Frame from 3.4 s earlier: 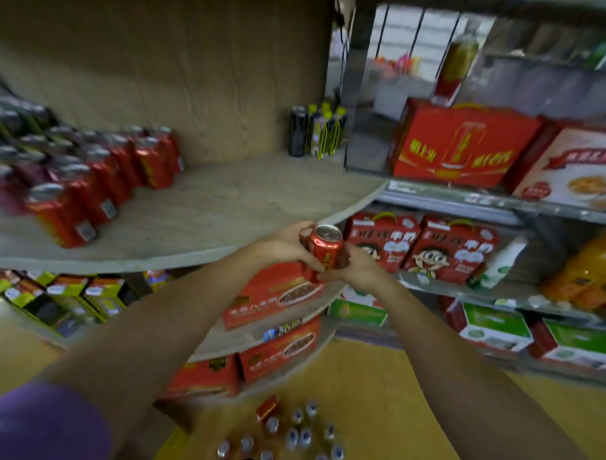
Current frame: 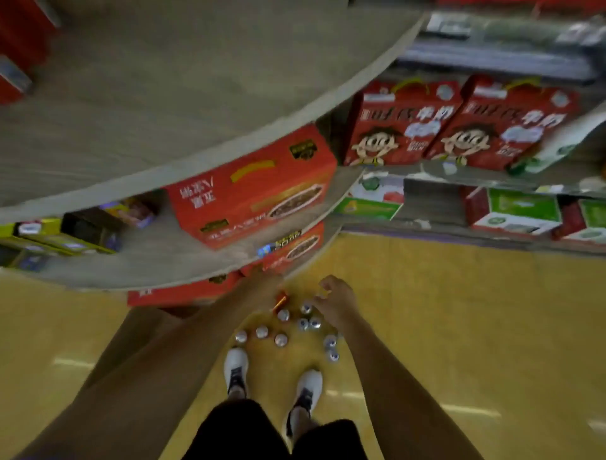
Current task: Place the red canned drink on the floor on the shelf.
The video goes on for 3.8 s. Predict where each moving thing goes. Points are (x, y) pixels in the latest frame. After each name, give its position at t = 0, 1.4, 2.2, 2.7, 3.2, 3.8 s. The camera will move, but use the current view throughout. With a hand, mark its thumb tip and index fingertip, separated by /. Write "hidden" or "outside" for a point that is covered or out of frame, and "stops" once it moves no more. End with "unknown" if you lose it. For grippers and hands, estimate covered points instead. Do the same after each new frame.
red drink can: (281, 340) (280, 340) (278, 331) (274, 287) (294, 185) (175, 68)
left hand: (280, 288)/(285, 280) (265, 342)/(269, 334) (264, 331)/(267, 323) unknown
right hand: (312, 301)/(320, 290) (274, 350)/(283, 338) (271, 337)/(282, 331) (270, 290)/(284, 286) (297, 179)/(315, 167) (159, 160)/(196, 84)

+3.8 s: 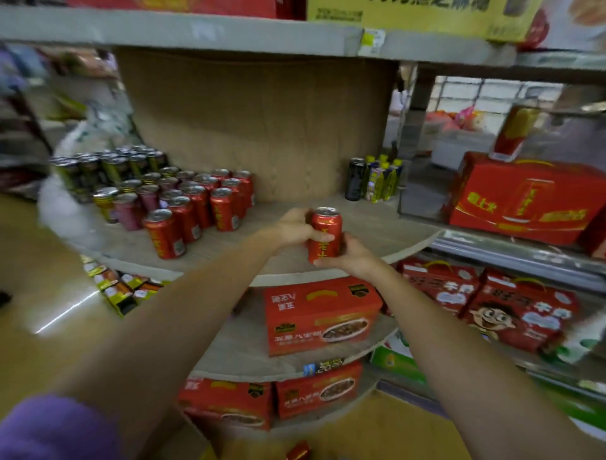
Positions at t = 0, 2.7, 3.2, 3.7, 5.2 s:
red drink can: (325, 235) (210, 220) (210, 220) hidden hidden
left hand: (334, 241)/(325, 218) (261, 242)/(257, 243) (308, 343)/(312, 341) (309, 430)/(311, 429) outside
right hand: (310, 265)/(326, 241) (286, 265)/(287, 268) (333, 359)/(342, 361) (338, 435)/(350, 426) outside

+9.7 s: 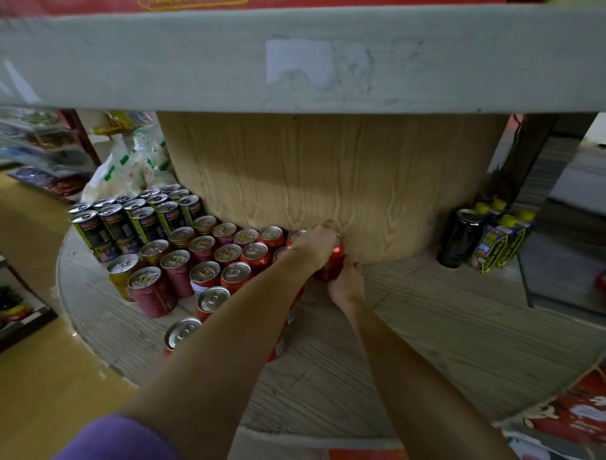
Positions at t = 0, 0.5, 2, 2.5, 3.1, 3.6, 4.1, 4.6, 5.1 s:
red drink can: hidden hidden outside outside outside outside outside outside (538, 402)
left hand: (325, 247)/(328, 236) (345, 269)/(349, 269) outside outside outside outside outside outside (531, 351)/(511, 343)
right hand: (329, 282)/(341, 258) (381, 313)/(379, 305) outside outside outside outside outside outside (515, 455)/(550, 409)

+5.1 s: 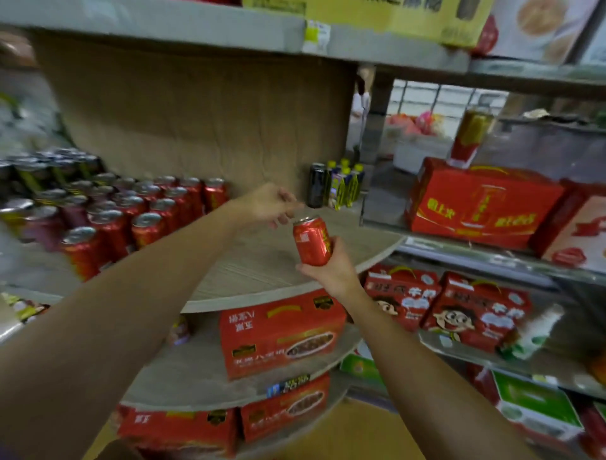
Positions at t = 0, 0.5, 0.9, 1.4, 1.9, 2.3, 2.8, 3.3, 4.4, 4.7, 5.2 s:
red drink can: (312, 241) (226, 229) (201, 220) (201, 206) stops
left hand: (301, 207)/(297, 209) (191, 194)/(191, 196) (178, 177)/(178, 179) (184, 182)/(186, 183) (204, 190)/(205, 192) (283, 252)/(281, 255) (296, 388)/(293, 389) outside outside outside outside
right hand: (297, 268)/(320, 245) (212, 248)/(232, 225) (177, 228)/(209, 215) (182, 221)/(208, 216) (215, 229)/(214, 223) (307, 274)/(303, 269) (312, 420)/(312, 409) outside outside outside outside

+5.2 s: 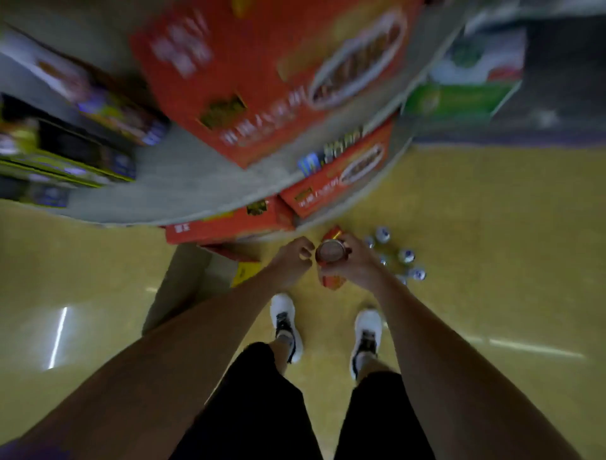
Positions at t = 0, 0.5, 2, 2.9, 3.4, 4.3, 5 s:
red drink can: (331, 263) outside hidden hidden hidden hidden hidden
left hand: (306, 261)/(311, 250) (93, 121)/(128, 17) unknown

